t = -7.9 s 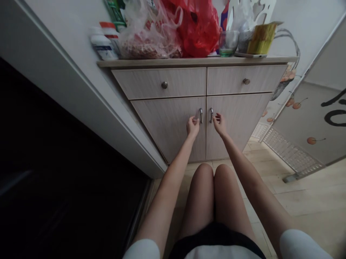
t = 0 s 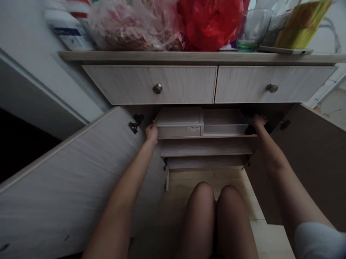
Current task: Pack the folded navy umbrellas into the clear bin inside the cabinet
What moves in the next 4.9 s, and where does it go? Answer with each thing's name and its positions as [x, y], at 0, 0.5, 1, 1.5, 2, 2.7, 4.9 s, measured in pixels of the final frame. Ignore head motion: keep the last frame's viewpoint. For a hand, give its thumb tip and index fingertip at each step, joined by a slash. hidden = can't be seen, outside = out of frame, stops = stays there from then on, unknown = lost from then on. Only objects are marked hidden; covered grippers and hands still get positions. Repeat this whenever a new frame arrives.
light wood cabinet door: [97, 194] [97, 194] [116, 186] [172, 155] [174, 143] stops
light wood cabinet door: [303, 173] [303, 173] [278, 163] [255, 154] [246, 143] stops

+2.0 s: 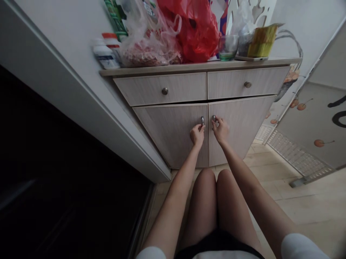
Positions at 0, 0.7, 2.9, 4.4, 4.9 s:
light wood cabinet door: [177, 137] [178, 136] [177, 135] [144, 165] [126, 169]
light wood cabinet door: [237, 131] [237, 130] [237, 130] [269, 147] [292, 151]
left hand: [203, 126]/[204, 126] [204, 123]/[204, 122] [205, 118]/[204, 120] [123, 192]/[120, 188] [92, 192]/[86, 200]
right hand: [214, 120]/[214, 117] [211, 117]/[213, 114] [212, 115]/[211, 118] [287, 163]/[284, 160] [332, 162]/[330, 167]

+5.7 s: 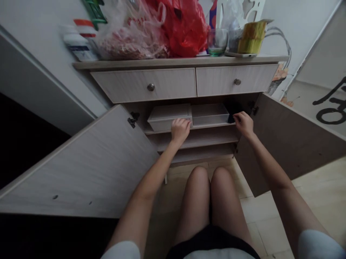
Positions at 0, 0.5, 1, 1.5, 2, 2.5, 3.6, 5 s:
clear plastic bin: [209, 115] [210, 116] [213, 114] [210, 156] [207, 165] stops
folded navy umbrella: [231, 112] [231, 112] [231, 112] [231, 112] [231, 112] [231, 112] [222, 115] [201, 157]
left hand: [190, 122]/[190, 124] [195, 118]/[196, 121] [194, 121]/[197, 123] [183, 173]/[190, 171] [180, 175]/[179, 168] [183, 167]/[185, 164] [182, 168]/[184, 164] [182, 170]/[183, 165]
right hand: [235, 117]/[233, 118] [228, 115]/[226, 116] [235, 118]/[234, 120] [239, 167]/[235, 168] [234, 173]/[231, 175] [231, 126]/[233, 123] [227, 119]/[230, 118] [215, 156]/[215, 151]

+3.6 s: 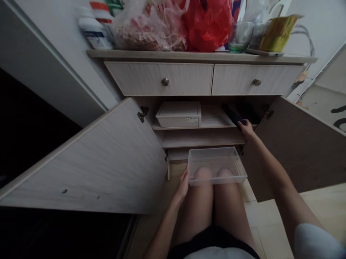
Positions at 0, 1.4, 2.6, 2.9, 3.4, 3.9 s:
folded navy umbrella: [234, 116] [210, 158] [214, 157] stops
folded navy plaid umbrella: [247, 113] [247, 113] [240, 116] [233, 129] [221, 167] [214, 164]
right hand: [238, 120]/[240, 119] [223, 157]/[223, 153] [242, 121]/[246, 119] [244, 133]/[247, 134] [238, 168]/[237, 163] [232, 169]/[227, 163]

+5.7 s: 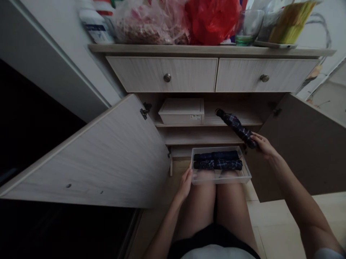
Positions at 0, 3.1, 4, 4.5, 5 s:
clear plastic bin: [220, 165] [222, 164] [244, 154] [240, 148] [231, 149]
white plastic drawer housing: [182, 112] [183, 115] [172, 139] [181, 142] [189, 146]
folded navy umbrella: [217, 155] [217, 155] [243, 144] [238, 139] [233, 141]
folded navy plaid umbrella: [218, 165] [218, 165] [242, 153] [238, 147] [233, 149]
folded dark plaid umbrella: [237, 128] [222, 172] [243, 162] [240, 157] [235, 158]
left hand: [193, 168]/[194, 163] [160, 112]/[163, 117] [143, 147]/[149, 143] [151, 148]/[158, 145] [159, 149]/[166, 148]
right hand: [248, 136]/[247, 132] [244, 159]/[239, 164] [270, 157]/[266, 158] [266, 147]/[262, 150] [255, 147]/[250, 148]

